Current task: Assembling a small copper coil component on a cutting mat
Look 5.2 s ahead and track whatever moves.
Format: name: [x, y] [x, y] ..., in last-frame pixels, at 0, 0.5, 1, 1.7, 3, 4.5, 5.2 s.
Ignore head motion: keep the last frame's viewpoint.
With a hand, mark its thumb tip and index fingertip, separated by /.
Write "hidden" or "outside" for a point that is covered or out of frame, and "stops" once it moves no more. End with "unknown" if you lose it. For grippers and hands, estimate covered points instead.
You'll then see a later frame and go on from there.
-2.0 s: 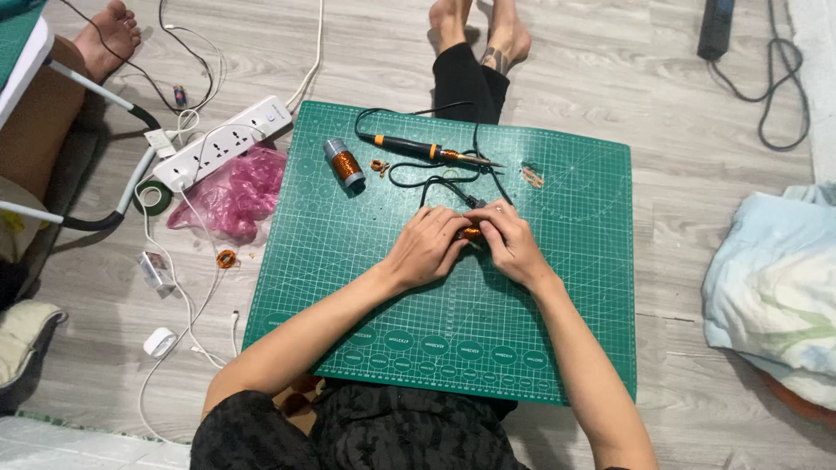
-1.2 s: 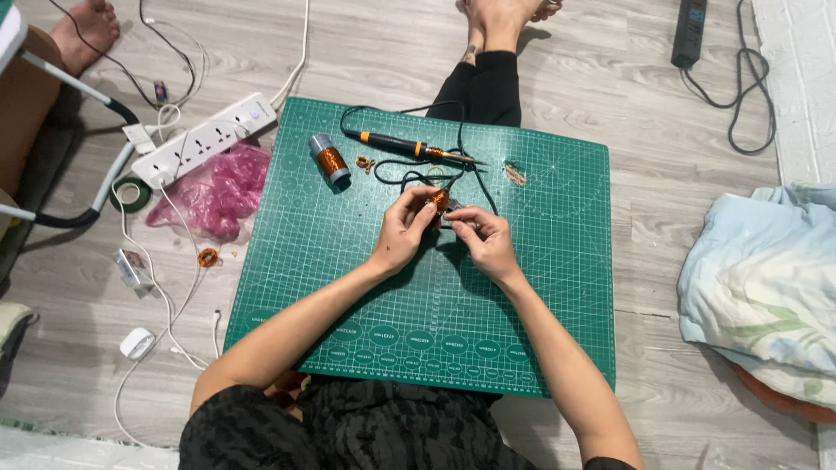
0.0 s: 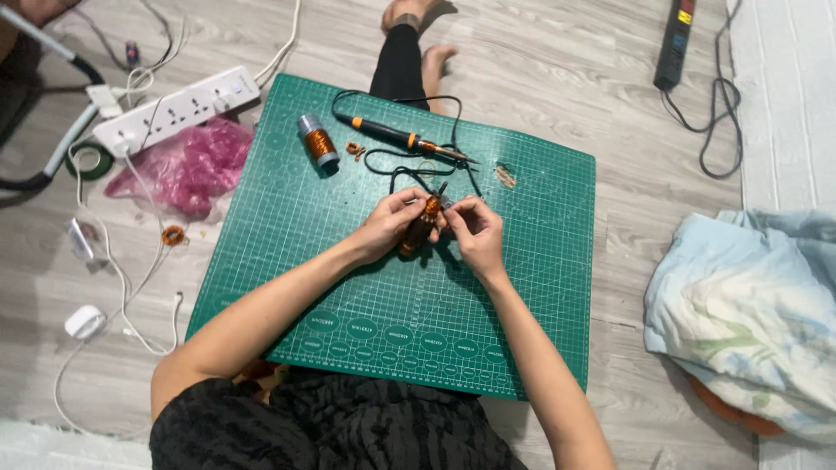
left hand: [425, 201]/[435, 204] [431, 218]/[437, 212] [433, 214]/[431, 206] [432, 215]/[430, 195] [420, 215]/[428, 195] [434, 231]/[427, 198] [441, 228]/[428, 203]
right hand: [448, 209]/[451, 213] [443, 208]/[448, 208] [444, 208]/[449, 203] [438, 206]/[441, 203] [442, 214]/[431, 197] [442, 210]/[433, 193] [438, 208]/[436, 199]

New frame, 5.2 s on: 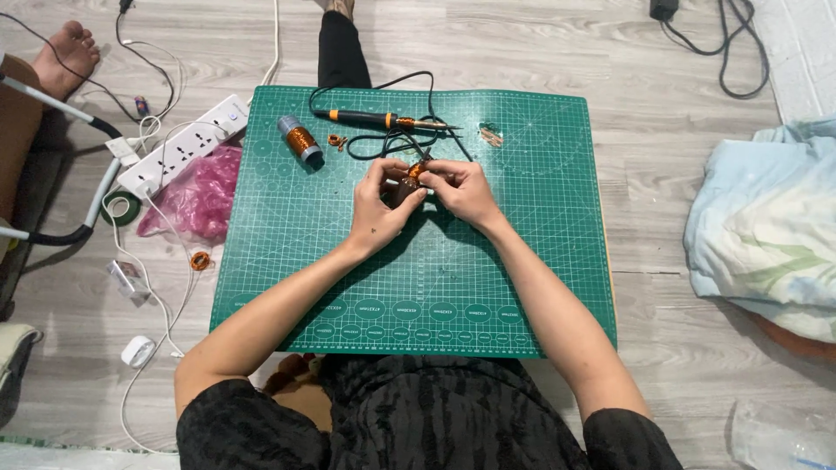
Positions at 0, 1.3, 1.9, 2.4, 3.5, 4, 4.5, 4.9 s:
left hand: [424, 191]/[406, 168] [401, 174]/[406, 163] [414, 187]/[403, 168] [411, 180]/[405, 168] [407, 176]/[405, 162] [417, 186]/[394, 158] [409, 184]/[395, 158] [393, 178]/[395, 168]

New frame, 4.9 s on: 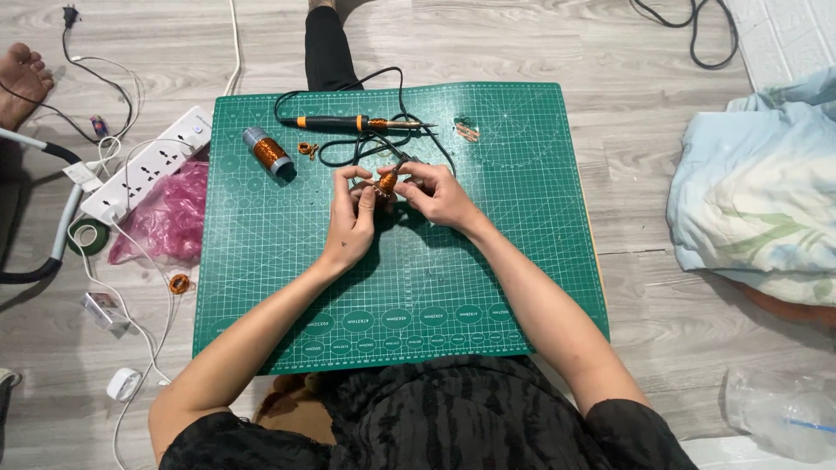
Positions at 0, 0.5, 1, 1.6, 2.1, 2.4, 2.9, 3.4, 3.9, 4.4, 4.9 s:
motor armature with copper windings: [379, 191] [378, 198] [379, 194] [380, 202] [380, 206] [379, 208] [376, 201] [376, 195] [378, 204] [377, 198] [375, 195]
left hand: [369, 187]/[370, 177] [395, 205]/[367, 176] [367, 188]/[370, 175] [377, 192]/[374, 189] [374, 190]/[373, 188] [370, 189]/[370, 187] [406, 209]/[379, 190] [388, 190]/[386, 194] [401, 216]/[389, 200] [398, 209]/[381, 187] [399, 203]/[382, 181]
right hand: [391, 182]/[379, 172] [395, 189]/[391, 181] [391, 188]/[381, 172] [391, 205]/[383, 185] [393, 212]/[383, 187] [393, 213]/[381, 189] [392, 200]/[384, 183] [393, 194]/[391, 180] [398, 197]/[394, 180] [397, 194]/[387, 179] [390, 189]/[378, 179]

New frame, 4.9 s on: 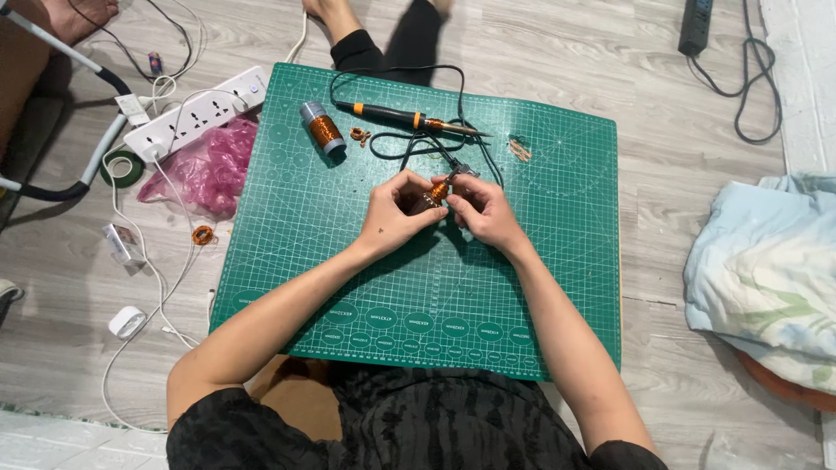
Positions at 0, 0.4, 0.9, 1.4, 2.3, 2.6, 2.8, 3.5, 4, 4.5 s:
left hand: [451, 212]/[437, 187] [449, 211]/[438, 188] [446, 203]/[441, 186] [430, 188]/[440, 176] [433, 207]/[430, 178] [424, 201]/[424, 180] [439, 207]/[427, 182] [436, 201]/[425, 166] [443, 214]/[436, 180] [437, 208]/[425, 179]

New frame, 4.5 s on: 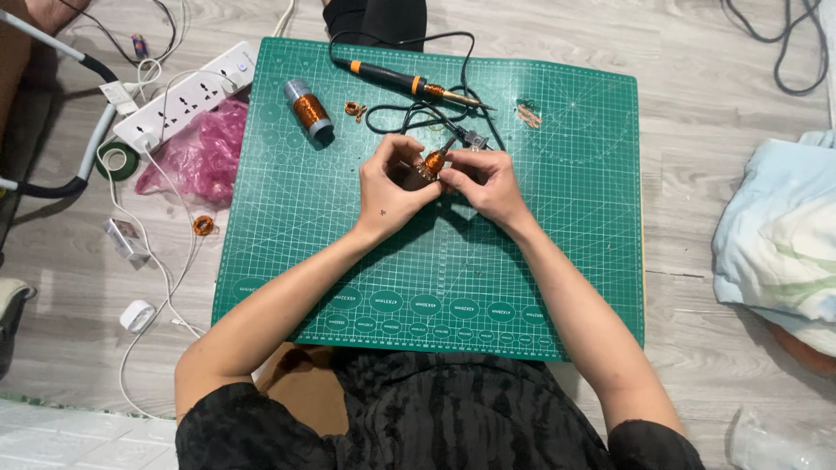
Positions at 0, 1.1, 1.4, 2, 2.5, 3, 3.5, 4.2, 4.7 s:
motor armature with copper windings: [423, 174] [424, 160] [428, 156] [419, 164] [423, 167] [431, 165] [430, 169] [415, 186] [418, 194]
left hand: [436, 182]/[421, 152] [437, 165]/[415, 135] [440, 163]/[424, 137] [445, 175]/[424, 144] [445, 179]/[429, 147] [440, 173]/[425, 134] [439, 161]/[443, 176] [433, 157]/[438, 166] [432, 153]/[439, 170]
right hand: [439, 171]/[437, 163] [445, 167]/[437, 146] [448, 161]/[448, 131] [440, 159]/[440, 148] [444, 159]/[445, 139] [448, 158]/[444, 140] [441, 166]/[436, 150] [437, 163]/[453, 152] [436, 162]/[455, 146]

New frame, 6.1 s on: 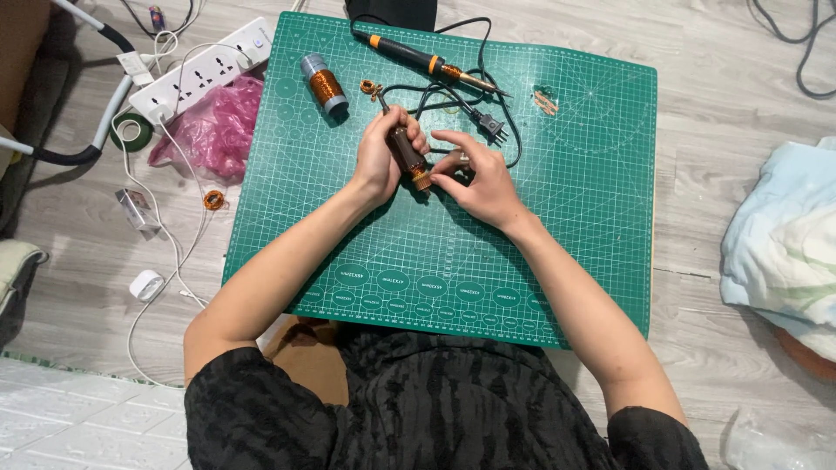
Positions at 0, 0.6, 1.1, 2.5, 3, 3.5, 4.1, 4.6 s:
motor armature with copper windings: [406, 153] [408, 151] [419, 164] [437, 167] [438, 158] [434, 154] [418, 134] [415, 132]
left hand: [397, 106]/[404, 118] [395, 106]/[404, 118] [422, 117]/[429, 130] [430, 125]/[453, 126] [433, 122]/[453, 115] [428, 117]/[446, 120] [386, 104]/[408, 104] [381, 103]/[400, 102]
right hand: [430, 178]/[427, 136] [436, 183]/[426, 141] [436, 157]/[436, 156] [468, 144]/[457, 141] [485, 144]/[468, 135] [468, 140]/[466, 138] [452, 157]/[448, 154] [462, 147]/[456, 145]

